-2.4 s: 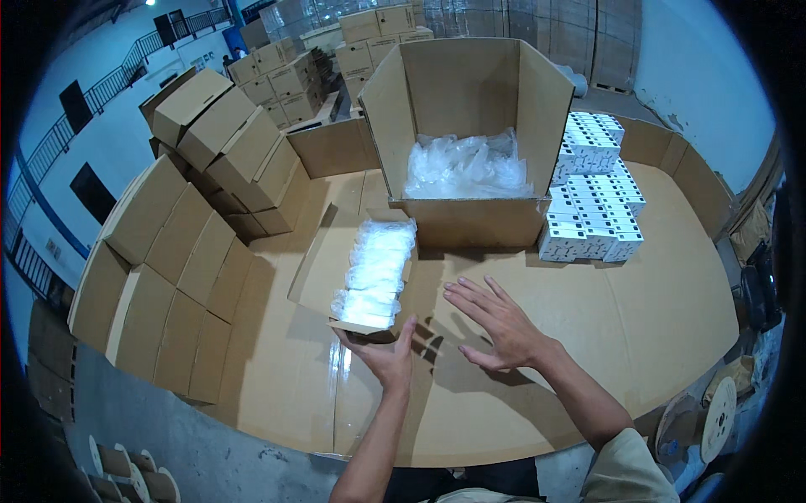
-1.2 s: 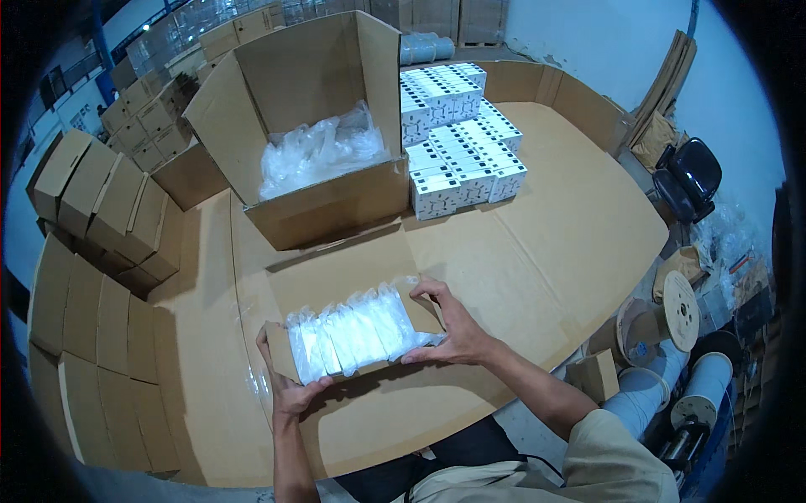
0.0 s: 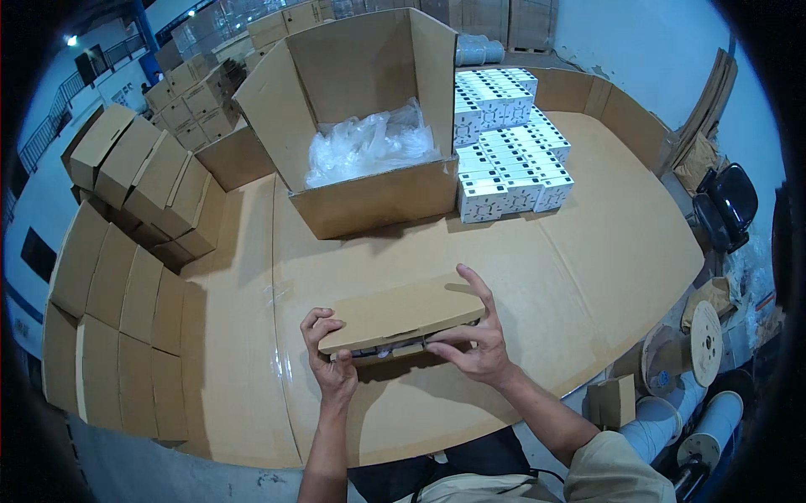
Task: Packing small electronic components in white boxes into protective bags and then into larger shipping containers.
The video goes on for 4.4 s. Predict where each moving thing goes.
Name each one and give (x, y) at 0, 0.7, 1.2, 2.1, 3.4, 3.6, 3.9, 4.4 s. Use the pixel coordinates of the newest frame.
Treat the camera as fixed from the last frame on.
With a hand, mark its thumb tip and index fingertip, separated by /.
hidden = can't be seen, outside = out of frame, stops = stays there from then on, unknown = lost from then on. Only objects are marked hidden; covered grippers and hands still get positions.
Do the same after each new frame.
left hand: (352, 358)/(334, 322) (356, 356)/(348, 340) (349, 357)/(347, 351) (362, 360)/(349, 350) (404, 358)/(390, 348) (402, 361)/(389, 350) (403, 363)/(386, 354) (402, 370)/(383, 364)
right hand: (431, 351)/(434, 334) (425, 364)/(425, 351) (428, 363)/(428, 354) (458, 331)/(461, 323) (424, 353)/(427, 343) (424, 356)/(426, 347) (423, 359)/(425, 347) (423, 365)/(424, 350)

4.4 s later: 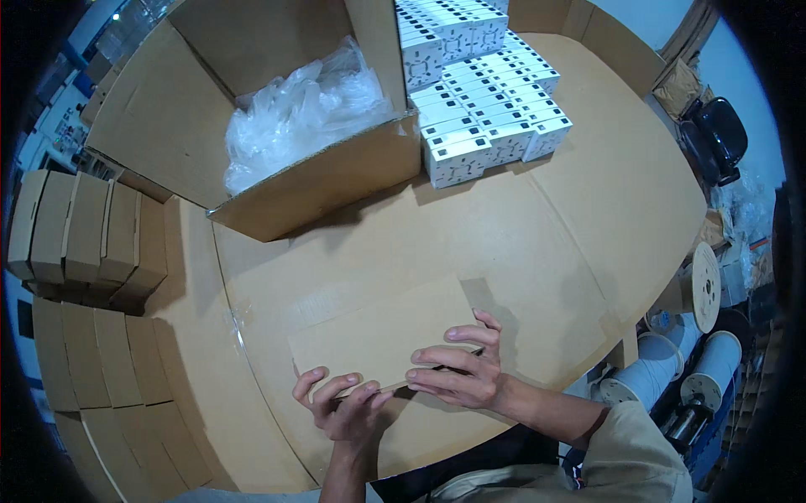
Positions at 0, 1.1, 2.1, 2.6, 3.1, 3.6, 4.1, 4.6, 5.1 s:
small brown cardboard box with bagged components: (384, 340) (383, 331) (383, 327) (383, 333) (382, 334) (372, 325) (164, 374) hidden hidden
left hand: (392, 394)/(370, 390) (384, 368)/(373, 370) (380, 367)/(371, 367) (372, 373)/(283, 327) (380, 377)/(290, 322) (373, 376)/(288, 328) (211, 432)/(135, 411) unknown
right hand: (414, 385)/(412, 375) (411, 360)/(414, 358) (421, 355)/(423, 353) (421, 356)/(424, 355) (427, 351)/(429, 353) (502, 450)/(497, 448) (540, 417)/(533, 418) (510, 367)/(504, 370) (522, 364)/(516, 367)

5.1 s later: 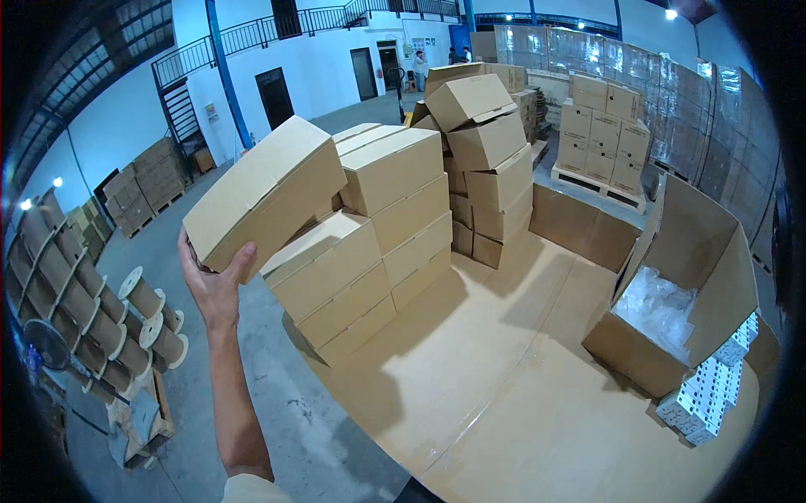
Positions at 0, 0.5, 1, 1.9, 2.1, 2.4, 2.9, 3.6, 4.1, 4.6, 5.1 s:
small brown cardboard box with bagged components: (267, 196) (278, 220) (291, 221) (302, 224) stops
empty small brown cardboard box: (469, 99) (469, 99) (469, 99) (469, 99) (469, 99) (469, 99) (477, 97) (469, 102) (460, 55) (521, 50) (565, 401)
left hand: (251, 246)/(195, 219) (265, 255)/(213, 222) (280, 239)/(232, 219) (277, 256)/(236, 247) (308, 279)/(264, 264) (447, 211)/(438, 191) (460, 96)/(437, 77) (462, 100)/(453, 92) (446, 57)/(436, 49) (495, 79)/(472, 58) (527, 444)/(522, 433)
right hand: outside outside outside outside outside outside outside outside outside outside (597, 418)/(623, 386)

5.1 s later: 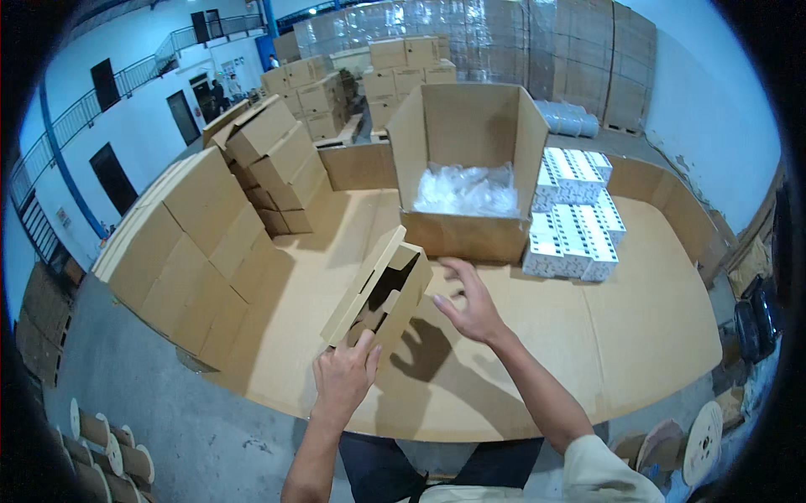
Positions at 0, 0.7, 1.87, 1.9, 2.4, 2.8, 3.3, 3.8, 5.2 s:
empty small brown cardboard box: (384, 296) (381, 309) (376, 282) (376, 282) (378, 280) (379, 272) stops
small white square component with red logo: hidden hidden hidden hidden hidden hidden (557, 196) (555, 194) (468, 275)
left hand: (380, 348)/(367, 340) (352, 364)/(336, 344) (362, 327)/(335, 295) (362, 326)/(334, 294) (357, 334)/(329, 310) (451, 348)/(454, 329) (454, 313)/(456, 297) (452, 317)/(455, 299) (456, 283)/(447, 264)
right hand: (435, 298)/(445, 262) (410, 259)/(413, 262) (405, 256)/(408, 240) (405, 255)/(408, 239) (412, 252)/(415, 240) (485, 294)/(483, 288) (557, 216)/(559, 192) (549, 206)/(554, 189) (480, 295)/(486, 284)

